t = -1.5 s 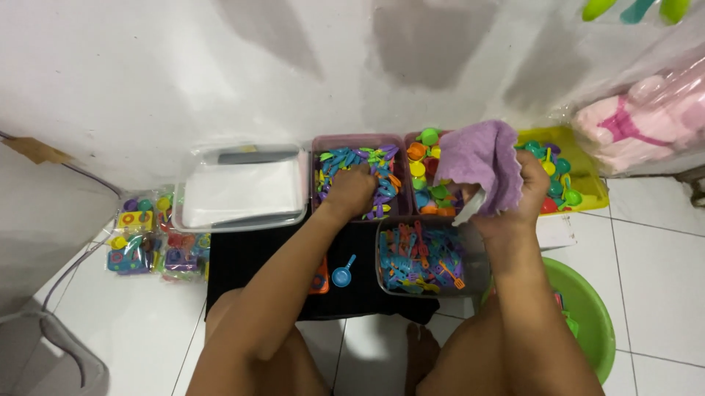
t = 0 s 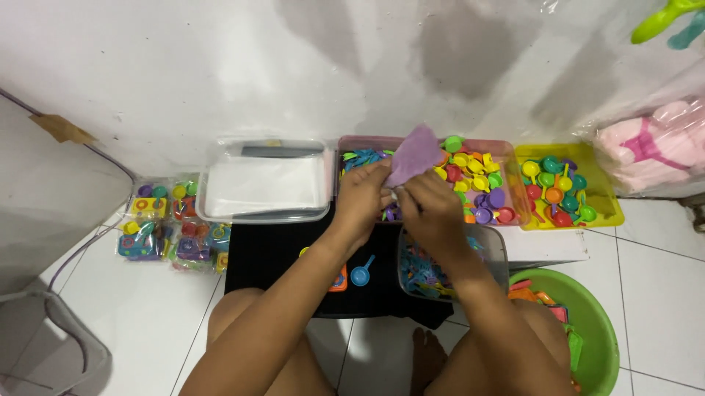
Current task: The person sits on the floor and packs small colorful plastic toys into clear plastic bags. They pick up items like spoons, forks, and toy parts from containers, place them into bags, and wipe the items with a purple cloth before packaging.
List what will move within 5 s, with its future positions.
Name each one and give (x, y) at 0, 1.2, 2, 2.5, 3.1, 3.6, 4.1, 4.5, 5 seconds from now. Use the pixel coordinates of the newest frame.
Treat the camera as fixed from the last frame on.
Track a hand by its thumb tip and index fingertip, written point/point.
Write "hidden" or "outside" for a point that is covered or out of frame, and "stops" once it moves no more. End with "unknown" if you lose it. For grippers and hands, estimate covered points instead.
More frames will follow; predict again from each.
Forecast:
purple cloth: (414, 157) (508, 172) (527, 164) (532, 164) (443, 170) (409, 148) (395, 183) (401, 185) (444, 166)
small yellow toy piece: hidden hidden hidden (367, 174) (399, 165) hidden hidden hidden (381, 168)
left hand: (385, 166)/(393, 163) (354, 255)/(361, 255) (364, 183)/(370, 176) (364, 178)/(365, 167) (393, 165)/(396, 148) (385, 164)/(387, 144) (381, 172)/(380, 160) (389, 181)/(388, 162) (379, 169)/(373, 155)
right hand: (397, 183)/(397, 194) (540, 161)/(528, 142) (533, 164)/(535, 140) (512, 160)/(524, 144) (458, 167)/(465, 152) (390, 171)/(390, 171) (387, 184)/(396, 179) (403, 176)/(405, 173) (464, 154)/(470, 144)

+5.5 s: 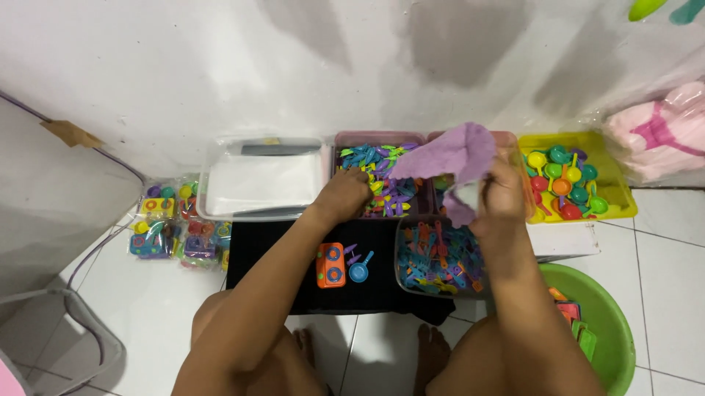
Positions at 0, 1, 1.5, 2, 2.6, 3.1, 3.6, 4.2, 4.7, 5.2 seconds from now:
purple cloth: (454, 163) (385, 165) (377, 188) (373, 160) (421, 178) (537, 158) (536, 160) (508, 164) (359, 149) (387, 178)
small green toy piece pair: hidden hidden (340, 165) (346, 167) (347, 197) (338, 225) (329, 250) stops
blue toy utensil set: hidden hidden hidden hidden hidden hidden hidden (414, 198) (388, 192) (362, 186)
left hand: (362, 205)/(365, 202) (362, 166)/(375, 147) (340, 164)/(350, 147) (350, 167)/(353, 155) (352, 209)/(360, 195) (370, 241)/(370, 238) (423, 259)/(428, 254) (399, 182)/(404, 182) (346, 154)/(353, 157) (351, 161)/(350, 154)
right hand: (466, 149)/(468, 140) (370, 179)/(365, 193) (397, 183)/(395, 175) (366, 190)/(363, 194) (441, 171)/(449, 161) (504, 170)/(515, 154) (524, 168)/(525, 148) (532, 164)/(525, 145) (360, 183)/(348, 178) (409, 194)/(393, 178)

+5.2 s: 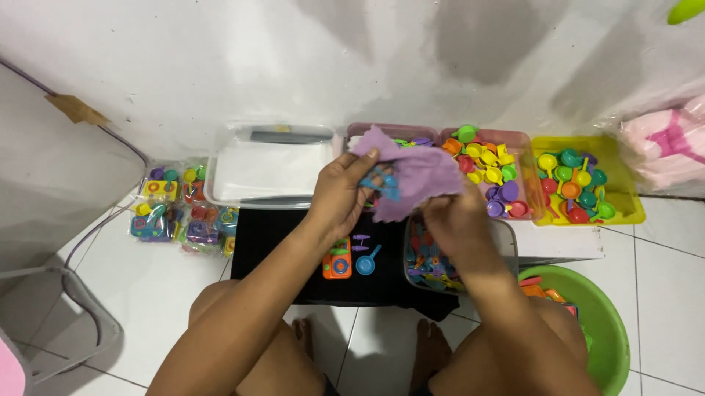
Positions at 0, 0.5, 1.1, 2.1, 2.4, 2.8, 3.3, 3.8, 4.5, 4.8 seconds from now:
purple cloth: (412, 176) (444, 179) (423, 204) (407, 207) (388, 212) (399, 204) (315, 243) (250, 254) stops
orange toy stove: (337, 260) (337, 260) (337, 260) (337, 260) (337, 260) (337, 260) (337, 260) (337, 260) (333, 243) (333, 243)
blue toy utensil set: (382, 183) (394, 170) (418, 166) (386, 173) (370, 180) (328, 165) (279, 154) (329, 203) (372, 239) (372, 239)
left hand: (374, 156)/(371, 150) (392, 164)/(389, 154) (416, 169)/(406, 165) (378, 162)/(377, 163) (380, 181)/(375, 181) (327, 141)/(328, 149) (299, 142)/(302, 141) (345, 187)/(347, 189) (324, 191)/(328, 164) (315, 193)/(320, 177)
right hand: (431, 193)/(416, 176) (441, 171)/(431, 150) (422, 183)/(437, 169) (413, 175)/(414, 170) (395, 186)/(399, 172) (425, 173)/(426, 167) (352, 216)/(353, 210) (316, 286)/(311, 275) (337, 275)/(330, 250) (336, 272)/(331, 247)

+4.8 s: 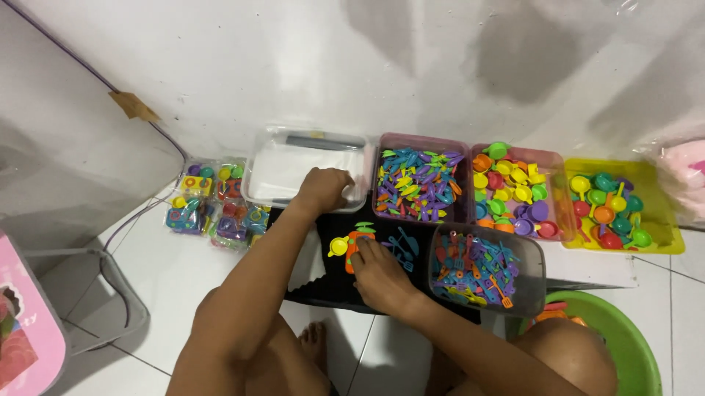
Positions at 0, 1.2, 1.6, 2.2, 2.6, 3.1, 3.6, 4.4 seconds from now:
orange toy stove: (356, 251) (357, 262) (379, 239) (436, 198) (447, 202) (483, 164) (462, 174) (458, 186)
clear plastic bag: (344, 185) (340, 161) (341, 158) (403, 183) (412, 192) (427, 206) (422, 211) (434, 220)
left hand: (341, 201)/(347, 185) (340, 167)/(340, 166) (348, 157)/(342, 158) (414, 201)/(404, 183) (410, 178)/(408, 171) (426, 202)/(424, 188) (428, 207)/(427, 195) (431, 207)/(424, 200)
right hand: (357, 280)/(353, 255) (352, 282)/(352, 240) (382, 228)/(368, 220) (424, 189)/(420, 193) (448, 184)/(439, 193) (489, 164)/(505, 130) (466, 172)/(482, 138) (466, 172)/(474, 149)

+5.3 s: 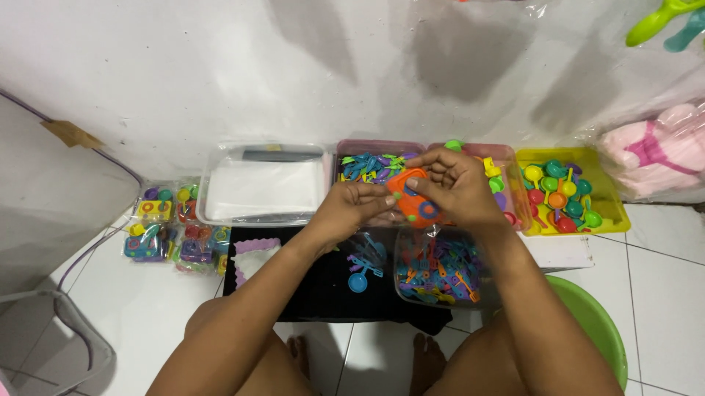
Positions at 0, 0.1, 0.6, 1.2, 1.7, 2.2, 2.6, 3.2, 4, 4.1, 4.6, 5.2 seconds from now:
orange toy stove: (414, 198) (415, 198) (414, 195) (404, 183) (399, 186) (397, 181) (401, 192) (405, 192) (398, 198) (391, 196) (382, 187) (327, 150)
clear plastic bag: (402, 218) (408, 218) (409, 212) (404, 207) (401, 200) (397, 199) (396, 219) (406, 213) (396, 219) (391, 216) (389, 185) (324, 139)
left hand: (391, 201)/(392, 195) (391, 199)/(396, 193) (388, 187)/(392, 181) (391, 211)/(392, 193) (396, 210)/(397, 188) (395, 203)/(389, 180) (397, 204)/(393, 180) (386, 190)/(390, 184) (382, 181)/(389, 177) (377, 181)/(384, 177) (385, 202)/(378, 166) (318, 147)/(316, 138)
right hand: (410, 183)/(411, 163) (411, 184)/(410, 163) (402, 204)/(402, 161) (399, 186)/(406, 163) (408, 177)/(410, 171) (419, 168)/(423, 160) (426, 156)/(426, 164) (407, 176)/(415, 170) (400, 193)/(404, 185) (398, 195)/(400, 189) (402, 183)/(408, 166) (360, 253)/(355, 254)

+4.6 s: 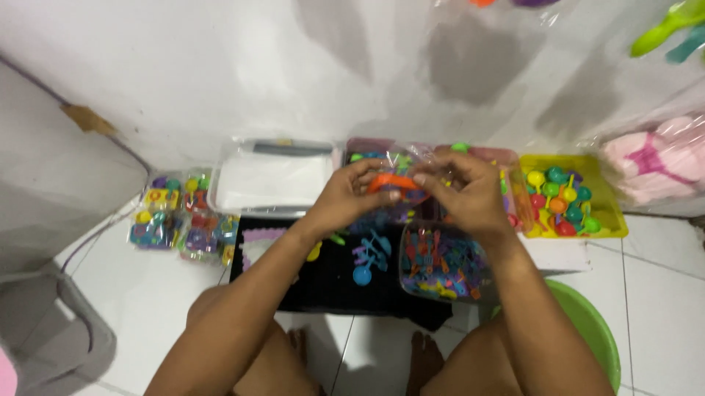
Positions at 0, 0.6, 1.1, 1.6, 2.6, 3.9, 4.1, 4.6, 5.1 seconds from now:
orange toy stove: (394, 184) (342, 144) (339, 147) (314, 159) (375, 222) (396, 219) (397, 218) (386, 206) (323, 157)
small purple toy piece pair: (360, 256) hidden hidden hidden (428, 171) (411, 205) (409, 203) (403, 210) (339, 154)
clear plastic bag: (401, 181) (340, 134) (338, 135) (324, 177) (374, 221) (386, 228) (386, 229) (379, 222) (325, 175)
left hand: (397, 198)/(391, 163) (334, 141)/(331, 132) (334, 145)/(330, 130) (295, 144)/(323, 127) (384, 203)/(410, 215) (381, 172)/(418, 194) (381, 171)/(419, 194) (362, 156)/(405, 176) (283, 122)/(335, 124)
right hand: (414, 180)/(421, 164) (365, 249)/(359, 250) (363, 244)/(352, 239) (362, 233)/(353, 223) (439, 166)/(431, 167) (412, 198)/(409, 189) (411, 196)/(407, 188) (420, 167)/(423, 146) (347, 236)/(335, 230)

